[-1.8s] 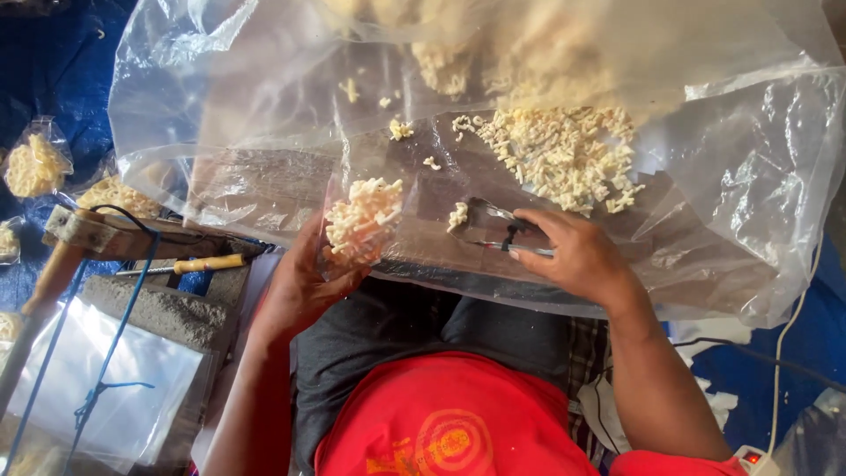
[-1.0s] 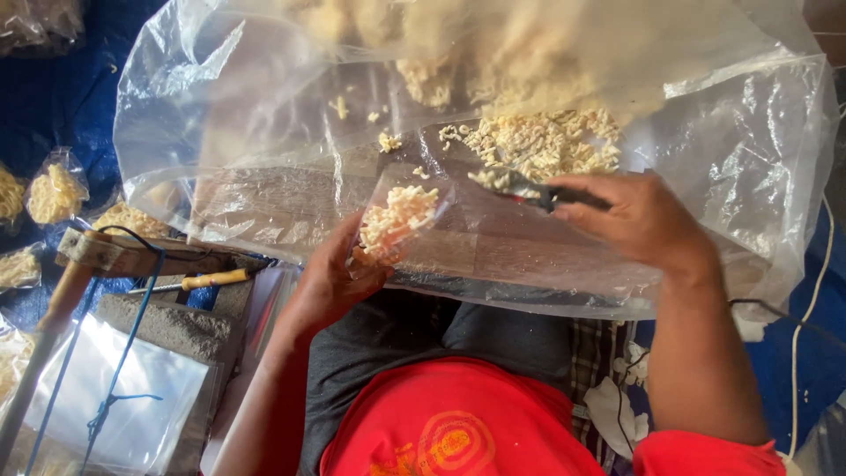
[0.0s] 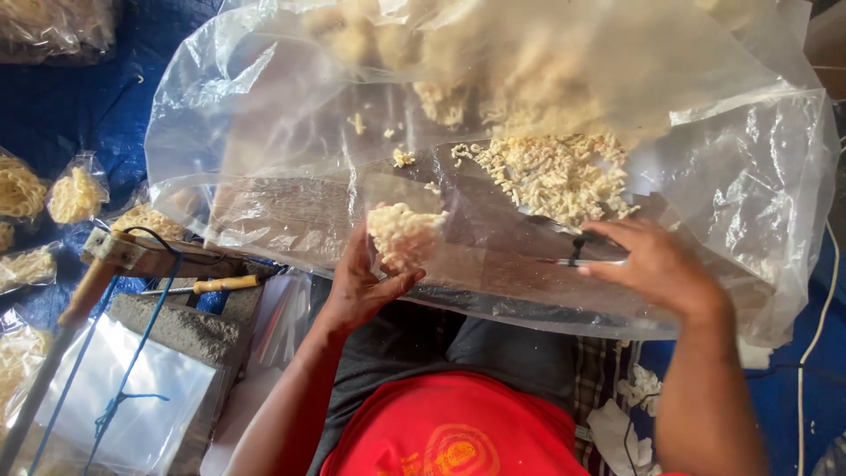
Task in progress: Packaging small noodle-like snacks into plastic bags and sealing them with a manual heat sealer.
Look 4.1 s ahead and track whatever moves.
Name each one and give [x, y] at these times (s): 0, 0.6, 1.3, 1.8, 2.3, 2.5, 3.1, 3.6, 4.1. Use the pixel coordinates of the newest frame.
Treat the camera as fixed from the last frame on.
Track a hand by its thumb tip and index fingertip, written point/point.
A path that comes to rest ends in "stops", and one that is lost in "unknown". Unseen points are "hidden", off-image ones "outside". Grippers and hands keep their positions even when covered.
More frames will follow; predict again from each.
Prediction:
small clear bag of snack crumbs: [403, 235] [381, 264] [220, 329] [138, 389] [124, 410] [118, 412] [115, 403] stops
metal tongs: [576, 247] [526, 250] stops
left hand: [418, 280]/[395, 213] [357, 240]/[351, 220] [130, 336]/[144, 314] [73, 426]/[59, 435] [82, 444]/[60, 441] [69, 458]/[62, 451] [24, 457]/[21, 475] [19, 458]/outside [17, 456]/outside
right hand: [585, 269]/[585, 216] [377, 238]/[381, 227] [205, 253]/[215, 259] [123, 347]/[132, 329] [122, 364]/[104, 367] [92, 377]/[84, 380] [51, 356]/[84, 329] stops

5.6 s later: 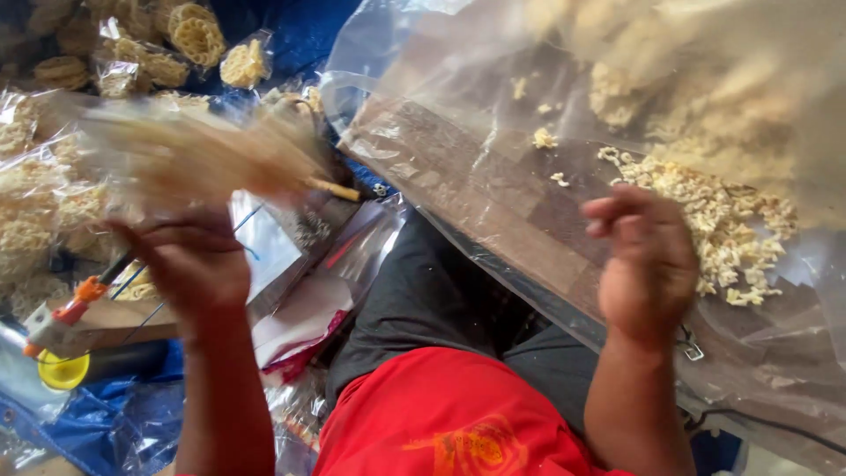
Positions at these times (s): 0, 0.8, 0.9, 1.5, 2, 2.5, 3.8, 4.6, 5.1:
metal tongs: [686, 341] [686, 341] [686, 341] [686, 341] [686, 341] [686, 341] [686, 341] [718, 304] outside
small clear plastic bag: hidden hidden hidden hidden [404, 294] [489, 306] [528, 309] [474, 277] hidden
large clear sack of noodle snacks: [634, 145] [634, 145] [634, 145] [634, 145] [634, 145] [634, 145] [634, 145] [634, 145] [672, 135]
left hand: [153, 238]/[183, 193] [386, 267]/[384, 265] [379, 266]/[374, 262] [367, 270]/[366, 266] [402, 276]/[408, 275] [441, 308]/[450, 300] [488, 299]/[499, 291] [450, 261]/[453, 255] [468, 62]/[453, 62]
right hand: [623, 231]/[613, 204] [667, 232]/[699, 206] [705, 251]/[735, 227] [725, 290]/[752, 270] [646, 337]/[665, 257] [559, 306]/[569, 290] [553, 309]/[563, 304] [698, 324]/[746, 296] outside

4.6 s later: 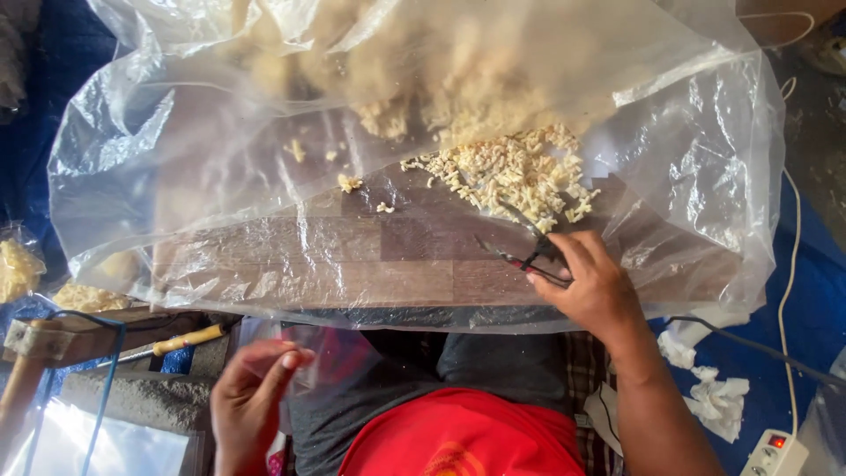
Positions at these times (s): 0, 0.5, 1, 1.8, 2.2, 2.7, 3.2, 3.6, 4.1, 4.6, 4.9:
metal tongs: [535, 251] outside [613, 8] [655, 27] [427, 270] [578, 190] [602, 213] [681, 156] [585, 175] [607, 255] [649, 234]
small clear plastic bag: [324, 360] hidden hidden hidden [304, 382] [405, 380] [451, 331] [445, 374] [452, 370] [403, 390] [383, 395]
large clear sack of noodle snacks: [430, 139] [434, 113] [458, 104] [450, 119] [422, 130] stops
small noodle fragment: hidden hidden hidden hidden hidden hidden [622, 124] [622, 124] [622, 124] [622, 124] [630, 227]
left hand: [289, 363]/[290, 354] [197, 164]/[181, 173] outside [193, 60]/[179, 69] [274, 374]/[279, 362] [408, 335]/[419, 338] [404, 270]/[418, 271] [421, 322]/[433, 326] [429, 327]/[437, 333] [361, 352]/[373, 345] [346, 344]/[355, 335]
right hand: [537, 272]/[553, 230] [589, 23]/outside outside [656, 58]/[673, 4] [459, 268]/[441, 257] [576, 219]/[596, 165] [605, 245]/[616, 186] [657, 189]/[672, 172] [603, 194]/[600, 194] [623, 282]/[609, 241] [656, 269]/[668, 219]

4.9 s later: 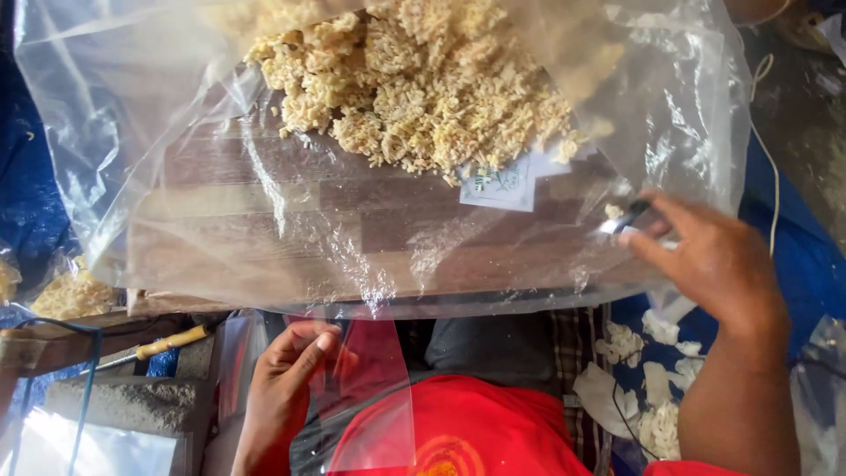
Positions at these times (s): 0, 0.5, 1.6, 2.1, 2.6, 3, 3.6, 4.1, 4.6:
metal tongs: [632, 217] [646, 233] [580, 143] [551, 142] [494, 187] [482, 208] [461, 211] [481, 172] [456, 42]
small clear plastic bag: [368, 394] [347, 396] [328, 383] [319, 365] [363, 224] [369, 248] [351, 274] [362, 302] [346, 319]
noodle snack cluster: hidden hidden hidden [509, 105] [411, 168] [405, 200] [379, 216] [362, 282] [317, 283]
left hand: [325, 344]/[334, 334] [302, 349]/[312, 342] [290, 352]/[302, 344] [281, 318]/[300, 319] [348, 219]/[340, 208] [364, 242]/[356, 224] [363, 250]/[372, 224] [328, 266]/[349, 238] [335, 304]/[314, 244]
right hand: [638, 251]/[649, 200] [647, 251]/[671, 228] [581, 152]/[594, 149] [550, 159]/[555, 151] [523, 218]/[504, 186] [504, 228]/[502, 223] [488, 230]/[486, 230] [500, 192]/[483, 153] [447, 63]/[462, 43]

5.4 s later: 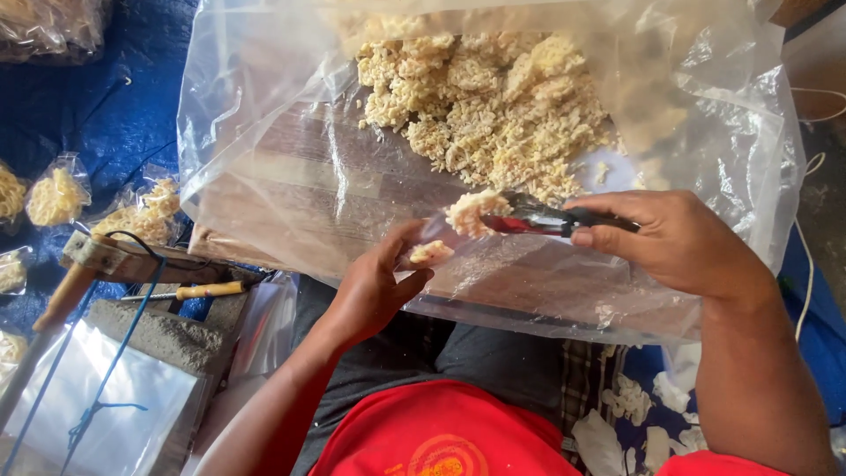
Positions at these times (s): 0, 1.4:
metal tongs: [562, 222] [516, 139]
small clear plastic bag: [434, 251] [400, 350]
noodle snack cluster: [430, 253] [384, 382]
noodle snack cluster: [476, 213] [404, 351]
left hand: [424, 279]/[424, 227] [392, 408]/[400, 329]
right hand: [584, 244]/[570, 213] [519, 154]/[534, 136]

